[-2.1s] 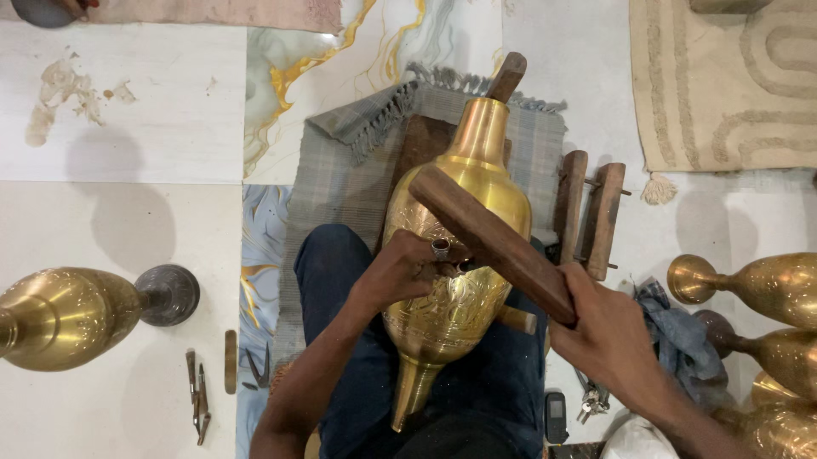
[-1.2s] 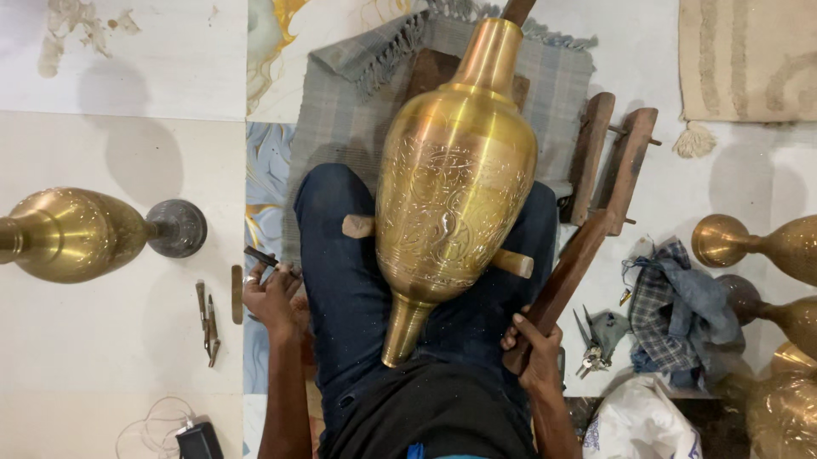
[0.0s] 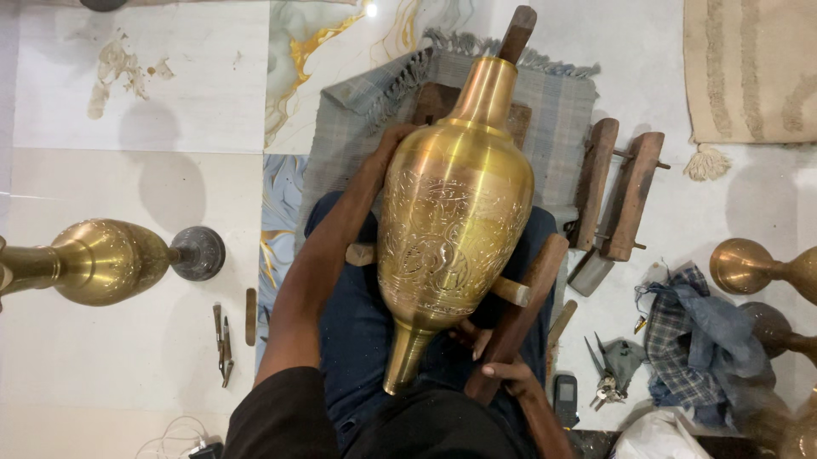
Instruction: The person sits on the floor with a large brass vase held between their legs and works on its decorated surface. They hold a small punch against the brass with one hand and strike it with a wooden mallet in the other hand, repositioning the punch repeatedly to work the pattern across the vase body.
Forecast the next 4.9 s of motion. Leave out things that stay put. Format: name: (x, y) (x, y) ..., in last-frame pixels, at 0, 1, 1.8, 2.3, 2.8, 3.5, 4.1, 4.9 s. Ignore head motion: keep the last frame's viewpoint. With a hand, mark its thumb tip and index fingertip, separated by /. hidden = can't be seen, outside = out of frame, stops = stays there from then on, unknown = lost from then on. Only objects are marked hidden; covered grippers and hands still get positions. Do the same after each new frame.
wooden bar mallet: (518, 319) (553, 314) (526, 306) (540, 320) (526, 310) (535, 329) (583, 373) (594, 365)
small metal punch: hidden (375, 180) (489, 276) (486, 286) (482, 307) stops
left hand: (436, 95)/(458, 119) (388, 211)/(392, 188) (438, 279)/(476, 272) (439, 279)/(467, 272) (449, 292)/(457, 285) (446, 290)/(474, 295) (444, 296)/(455, 287) (444, 281)/(459, 283)
right hand: (482, 368)/(467, 348) (489, 343)/(497, 330) (480, 356)/(492, 342) (486, 352)/(498, 345) (483, 348)/(499, 346) (484, 338)/(498, 341) (498, 335)/(504, 342) (503, 331)/(510, 338)

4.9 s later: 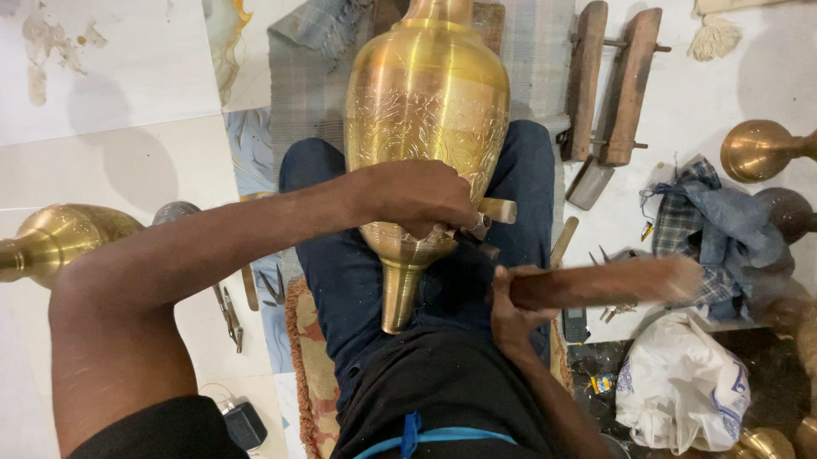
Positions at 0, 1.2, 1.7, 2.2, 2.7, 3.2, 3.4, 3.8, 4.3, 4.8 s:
wooden bar mallet: (603, 283) (502, 233) (542, 257) (534, 254) (507, 230) (561, 256) (534, 252) (594, 276) (517, 231) (516, 225)
small metal punch: (475, 244) (466, 228) (468, 239) (470, 236) (468, 232) (471, 232) (469, 232) (466, 229) (480, 181) (474, 219)
left hand: (438, 221)/(453, 222) (433, 224)/(455, 223) (437, 225)/(469, 229) (425, 219)/(447, 219) (427, 221)/(459, 222) (426, 217)/(469, 220) (434, 223)/(461, 220) (421, 213)/(446, 216) (460, 200)/(490, 170) (434, 208)/(451, 205)
right hand: (507, 263)/(515, 269) (483, 269)/(498, 277) (486, 265)/(497, 266) (484, 268)/(497, 273) (478, 268)/(493, 270) (484, 271)/(499, 272) (484, 261)/(494, 260) (498, 263)/(506, 269) (470, 275)/(484, 269) (476, 274)/(492, 261)

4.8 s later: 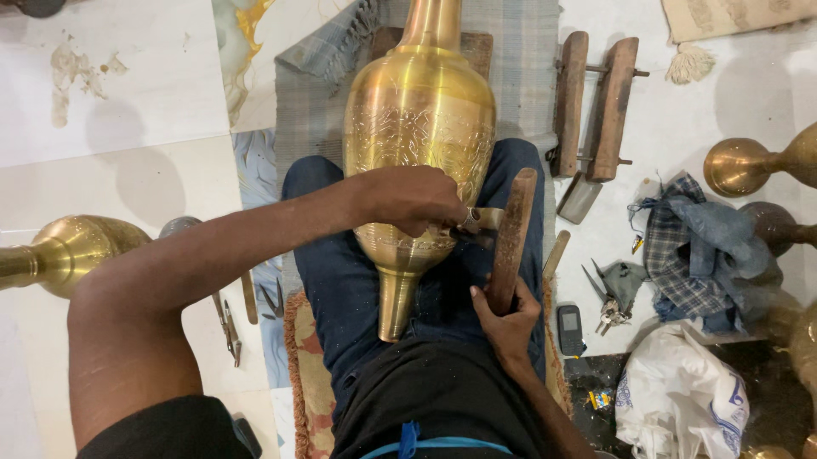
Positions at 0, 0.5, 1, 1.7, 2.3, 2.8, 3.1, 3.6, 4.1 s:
wooden bar mallet: (512, 241) (520, 254) (547, 258) (579, 270) (519, 232) (521, 241) (554, 248) (565, 259) (587, 264)
left hand: (431, 224)/(447, 221) (430, 228)/(462, 228) (431, 230)/(459, 227) (432, 229)/(445, 222) (426, 228)/(437, 222) (418, 224)/(463, 227) (417, 224)/(440, 221) (409, 221)/(436, 221) (410, 220)/(429, 218)
right hand: (474, 290)/(489, 277) (480, 279)/(494, 273) (483, 279)/(492, 280) (490, 276)/(504, 277) (483, 279)/(496, 271) (481, 275)/(499, 271) (488, 275)/(499, 277) (496, 270)/(506, 274) (495, 273)/(507, 276)

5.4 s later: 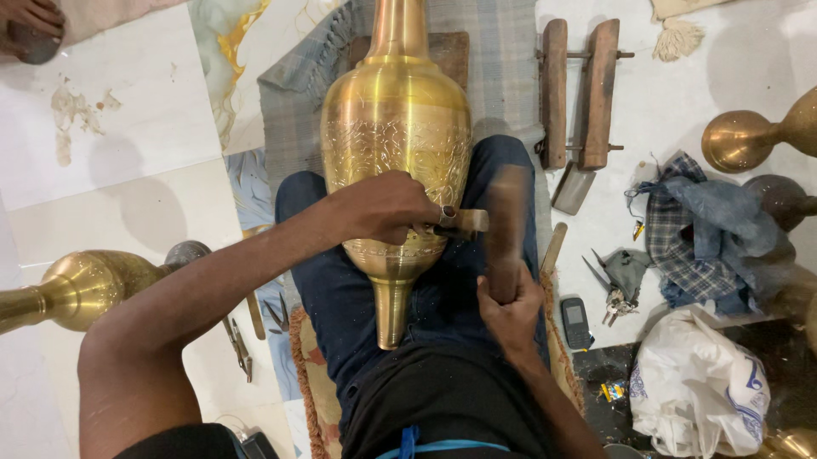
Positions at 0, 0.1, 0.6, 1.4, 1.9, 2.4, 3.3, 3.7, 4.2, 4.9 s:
wooden bar mallet: (506, 235) (523, 241) (547, 232) (569, 239) (574, 237) (545, 237) (490, 212) (522, 237) (521, 231) (517, 226)
small metal punch: (451, 231) (451, 232) (452, 230) (452, 229) (449, 228) (450, 228) (447, 223) (425, 181) (463, 225) (458, 235)
left hand: (404, 228)/(437, 223) (398, 226)/(439, 219) (403, 227)/(434, 222) (403, 226)/(443, 218) (395, 228)/(428, 217) (400, 224)/(436, 214) (398, 229)/(445, 216) (421, 209)/(430, 175) (409, 226)/(468, 211) (416, 239)/(433, 224)
right hand: (478, 282)/(491, 272) (489, 274)/(504, 268) (487, 273)/(499, 273) (495, 268)/(506, 270) (496, 265)/(504, 266) (482, 275)/(492, 274) (489, 280)/(500, 272) (485, 281)/(495, 274) (490, 286)/(505, 276) (493, 276)/(509, 275)

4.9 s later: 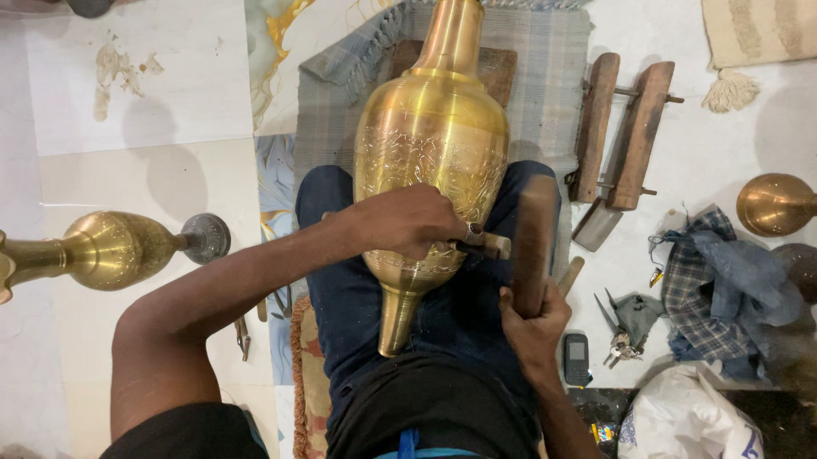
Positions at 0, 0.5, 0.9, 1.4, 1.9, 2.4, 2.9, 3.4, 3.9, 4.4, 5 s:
wooden bar mallet: (532, 247) (539, 267) (598, 299) (534, 266) (557, 258) (524, 250) (532, 265) (559, 245) (448, 200) (375, 186) (394, 200)
small metal punch: (474, 249) (473, 252) (474, 254) (475, 255) (472, 253) (470, 245) (310, 223) (427, 206) (433, 225) (424, 235) (422, 233)
left hand: (430, 246)/(450, 234) (430, 248)/(464, 238) (428, 247)/(442, 235) (426, 251)/(461, 241) (419, 244)/(439, 240) (416, 245)/(465, 233) (337, 238)/(321, 215) (430, 221)/(438, 201) (422, 223)/(427, 204) (417, 221)/(420, 195) (415, 225)/(422, 198)
right hand: (500, 293)/(516, 295) (495, 296)/(510, 292) (505, 291)/(511, 296) (498, 294)/(514, 297) (507, 293)/(525, 301) (508, 301)/(523, 297) (496, 296)/(505, 289) (514, 306)/(535, 289) (503, 259)/(507, 213) (494, 244)/(502, 207) (507, 247)/(499, 206)

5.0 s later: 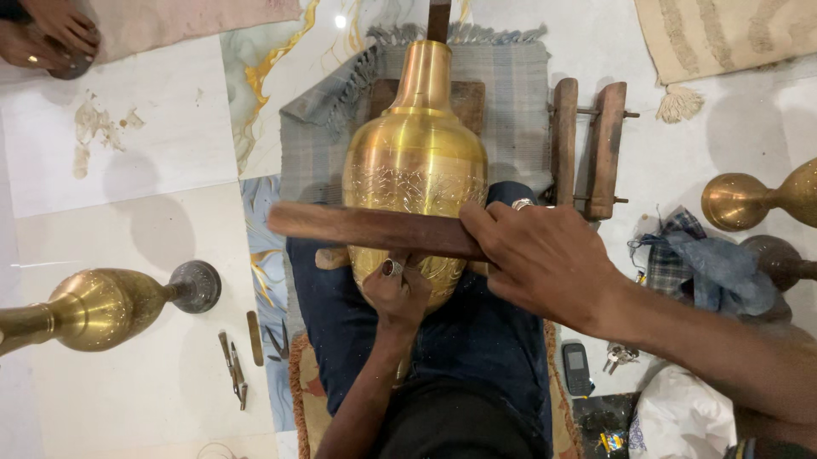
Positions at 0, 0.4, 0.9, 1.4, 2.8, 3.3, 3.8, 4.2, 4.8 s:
wooden bar mallet: (383, 231) (390, 235) (392, 235) (390, 237) (384, 194) (382, 222) (382, 220) (400, 235) (397, 222)
left hand: (404, 252)/(409, 226) (404, 253)/(409, 225) (405, 253)/(412, 224) (406, 262)/(415, 232) (409, 265)/(417, 235) (410, 262)/(420, 240) (406, 262)/(417, 234) (414, 260)/(420, 257) (410, 265)/(421, 249)
right hand: (496, 266)/(484, 227) (500, 262)/(490, 231) (504, 267)/(494, 234) (505, 273)/(500, 239) (497, 258)/(500, 219) (484, 270)/(493, 236) (487, 270)/(485, 226) (506, 276)/(498, 235) (498, 265)/(487, 220)

